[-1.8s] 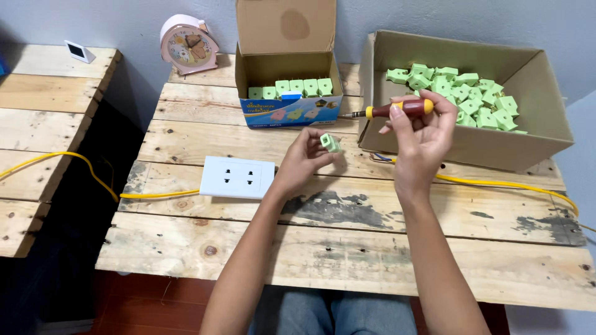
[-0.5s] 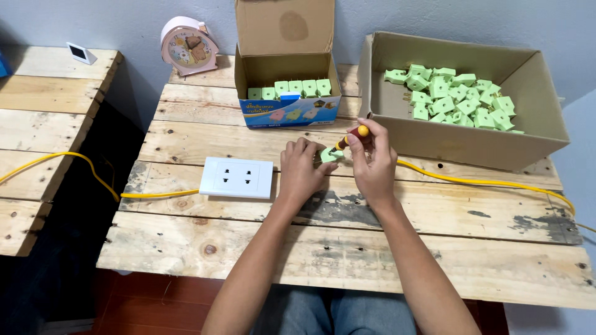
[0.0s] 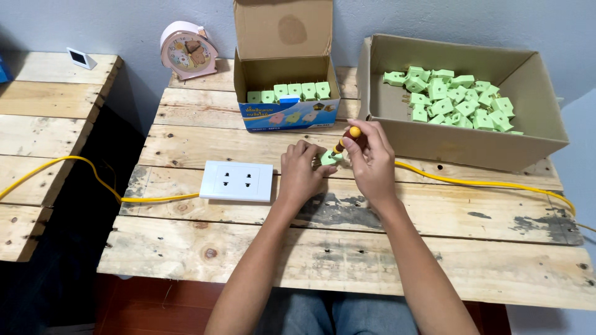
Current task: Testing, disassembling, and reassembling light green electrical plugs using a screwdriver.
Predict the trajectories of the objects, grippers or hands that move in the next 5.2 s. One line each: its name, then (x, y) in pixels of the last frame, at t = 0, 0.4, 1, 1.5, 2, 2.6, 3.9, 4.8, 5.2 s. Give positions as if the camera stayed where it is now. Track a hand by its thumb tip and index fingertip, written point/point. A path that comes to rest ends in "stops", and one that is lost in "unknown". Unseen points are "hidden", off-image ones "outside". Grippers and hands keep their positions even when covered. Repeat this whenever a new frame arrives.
right hand: (347, 137)/(350, 122) (344, 126)/(352, 107) (348, 123)/(338, 112) (353, 128)/(344, 118) (353, 130)/(348, 119) (349, 133)/(350, 124) (349, 131)/(348, 122) (351, 133)/(349, 117) (336, 142)/(345, 132)

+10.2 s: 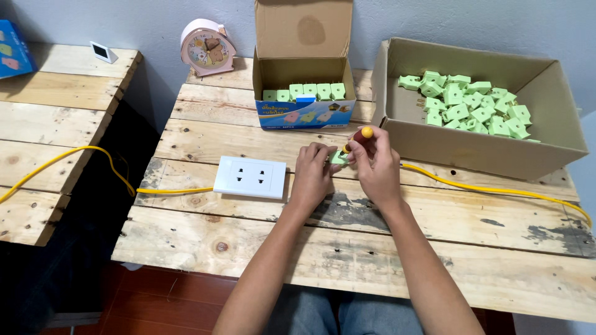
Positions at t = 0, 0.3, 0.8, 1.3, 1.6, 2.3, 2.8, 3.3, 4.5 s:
left hand: (340, 166)/(337, 150) (340, 166)/(337, 150) (335, 162)/(333, 147) (328, 157)/(327, 141) (336, 163)/(333, 148) stops
right hand: (354, 143)/(360, 130) (354, 143)/(360, 130) (358, 140)/(365, 127) (370, 136)/(377, 120) (360, 141)/(368, 122) (359, 138)/(365, 124) (354, 124)/(365, 117) (351, 130)/(360, 122) (374, 129)/(386, 119)

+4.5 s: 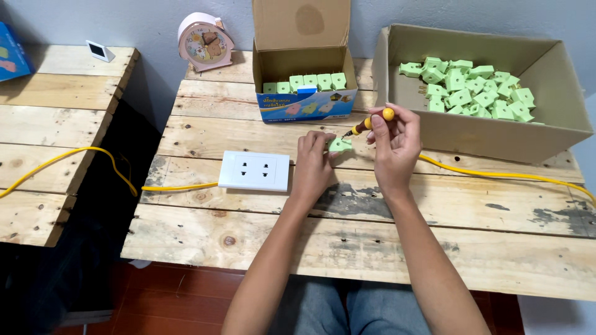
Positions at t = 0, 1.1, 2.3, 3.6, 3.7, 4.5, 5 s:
red and yellow screwdriver: (367, 124) (398, 139) (397, 147) (393, 148) (389, 147) (382, 155) (372, 167)
light green plug body: (340, 146) (348, 170) (347, 174) (354, 183) stops
brass plug pin: hidden hidden hidden hidden hidden (340, 185) (339, 156)
left hand: (337, 154)/(334, 139) (340, 151)/(335, 149) (351, 189)/(345, 171) (359, 194)/(348, 191) (357, 187)/(344, 184) (339, 178)/(339, 180) (337, 158)/(334, 151)
right hand: (377, 116)/(388, 106) (419, 131)/(425, 126) (422, 150)/(410, 139) (410, 138)/(400, 135) (409, 139)/(399, 136) (389, 162)/(377, 149) (370, 171)/(363, 168)

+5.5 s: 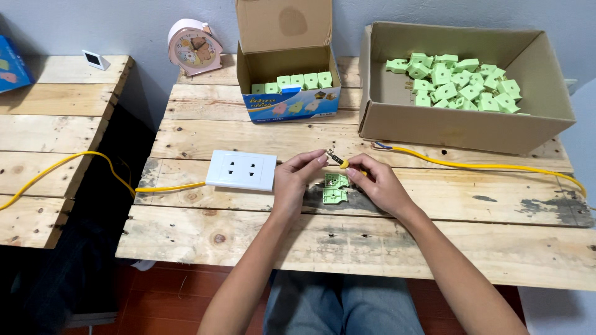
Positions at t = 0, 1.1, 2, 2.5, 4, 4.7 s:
right hand: (349, 171)/(343, 168) (353, 169)/(346, 165) (355, 164)/(353, 159) (346, 171)/(352, 160) (347, 175)/(356, 166) (348, 177)/(352, 164)

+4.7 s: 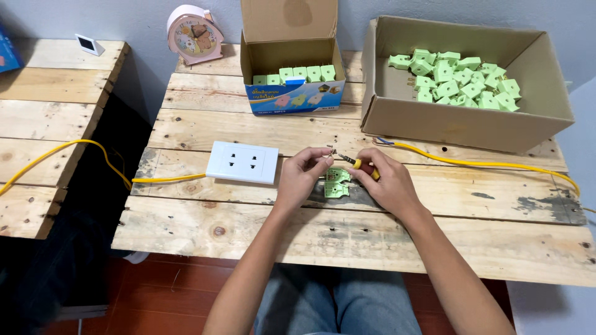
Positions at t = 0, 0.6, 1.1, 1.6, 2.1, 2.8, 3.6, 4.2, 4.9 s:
brass plug pin: (332, 152) (332, 153) (334, 153) (334, 153) (334, 152) (315, 171) stops
brass plug pin: hidden hidden hidden hidden hidden (323, 175) (325, 173) (333, 144) (336, 145)
left hand: (332, 160)/(331, 151) (332, 161)/(331, 151) (333, 162)/(332, 152) (333, 163)/(333, 152) (333, 162)/(332, 151) (315, 169)/(316, 165) (319, 173)/(319, 179) (325, 146)/(325, 146) (331, 148)/(330, 139)

